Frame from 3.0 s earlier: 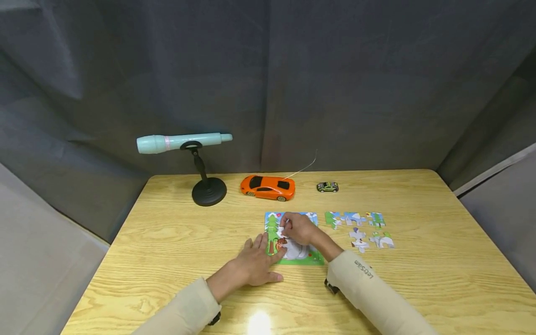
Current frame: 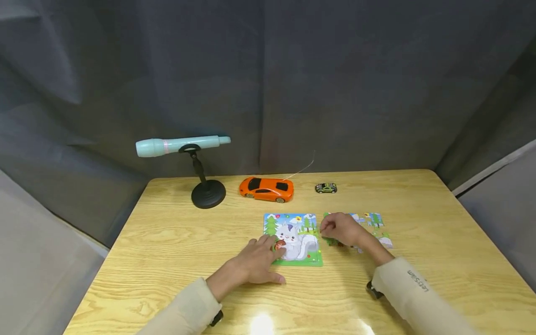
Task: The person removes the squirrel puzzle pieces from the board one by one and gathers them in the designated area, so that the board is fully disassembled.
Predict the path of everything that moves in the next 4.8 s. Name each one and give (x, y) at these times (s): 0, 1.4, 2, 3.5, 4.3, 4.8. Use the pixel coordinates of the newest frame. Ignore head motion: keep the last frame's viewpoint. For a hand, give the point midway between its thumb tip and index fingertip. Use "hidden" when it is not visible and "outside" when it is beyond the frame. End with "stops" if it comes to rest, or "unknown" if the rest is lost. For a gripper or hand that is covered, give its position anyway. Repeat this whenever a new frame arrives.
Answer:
corner puzzle piece with grass and white tail: (313, 257) (312, 256) (308, 251) (379, 261) (393, 263) (393, 263)
right hand: (328, 230) (314, 248) (314, 242) (380, 244) (392, 249) (365, 234)

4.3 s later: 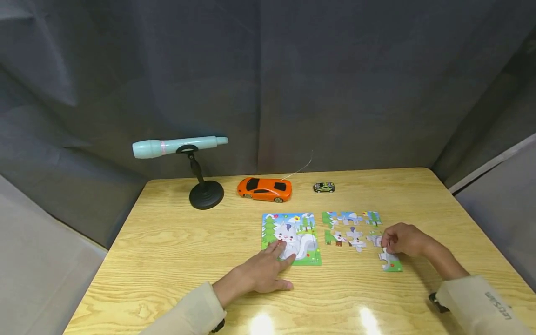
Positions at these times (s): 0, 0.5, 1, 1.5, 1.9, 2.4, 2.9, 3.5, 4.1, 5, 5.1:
puzzle piece with white squirrel body: (292, 253) (292, 253) (292, 253) (290, 253) (290, 254) (290, 253) (291, 252) (319, 248) (355, 255) (364, 264) (364, 263)
right hand: (390, 247) (363, 233) (319, 233) (301, 243) (301, 247) (301, 245) (302, 243) (329, 238) (362, 246) (371, 253) (371, 252)

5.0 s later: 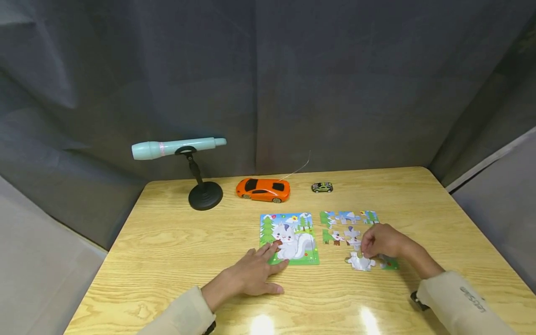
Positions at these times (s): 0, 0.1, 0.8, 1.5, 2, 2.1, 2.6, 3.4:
corner puzzle piece with tree trunk and acorn: hidden hidden hidden (269, 252) (269, 252) (269, 252) (270, 249) (292, 244)
right hand: (368, 252) (368, 250) (332, 236) (285, 240) (280, 243) (281, 244) (281, 241) (301, 230)

